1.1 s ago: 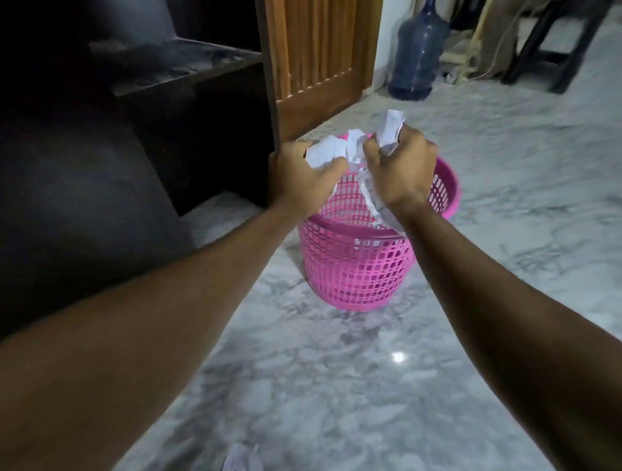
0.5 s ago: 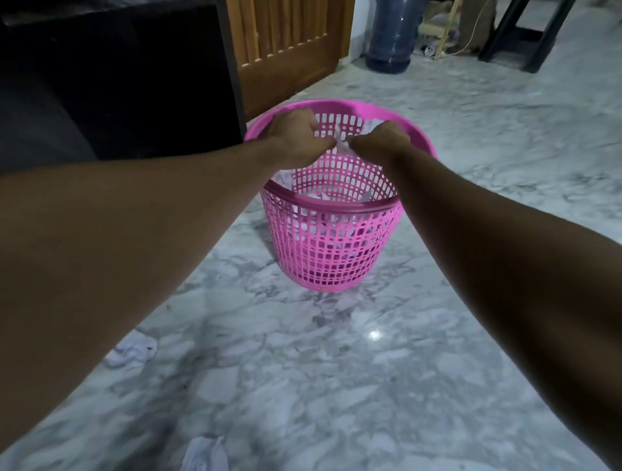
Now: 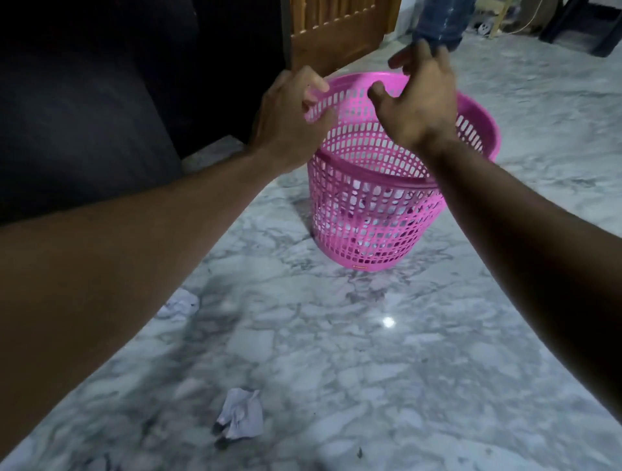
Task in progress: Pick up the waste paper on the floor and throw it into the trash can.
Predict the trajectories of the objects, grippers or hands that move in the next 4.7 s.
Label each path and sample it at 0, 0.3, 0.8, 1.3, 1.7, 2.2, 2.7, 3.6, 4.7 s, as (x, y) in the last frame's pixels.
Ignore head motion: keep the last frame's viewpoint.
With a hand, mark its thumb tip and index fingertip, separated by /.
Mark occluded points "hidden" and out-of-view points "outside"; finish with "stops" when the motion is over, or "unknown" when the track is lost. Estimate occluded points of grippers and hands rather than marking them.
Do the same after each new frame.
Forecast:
small crumpled white paper ball: (179, 305) (175, 312) (171, 320) outside outside outside outside (26, 249) hidden
crumpled white paper piece: (241, 414) (241, 414) (224, 429) (92, 458) outside outside outside (161, 206) hidden
crumpled greyish-white paper: hidden outside outside outside outside outside outside (176, 212) hidden
flat torn white paper: hidden hidden outside outside outside outside outside (32, 243) hidden
left hand: (333, 113)/(320, 100) (229, 240)/(227, 227) (179, 323)/(180, 312) (10, 411)/outside (22, 442)/outside outside outside (80, 216)/(76, 254) (329, 133)/(285, 125)
right hand: (374, 77)/(396, 62) (233, 258)/(244, 228) (229, 425)/(214, 407) outside/(120, 437) outside outside outside (161, 220)/(175, 219) (473, 134)/(507, 143)

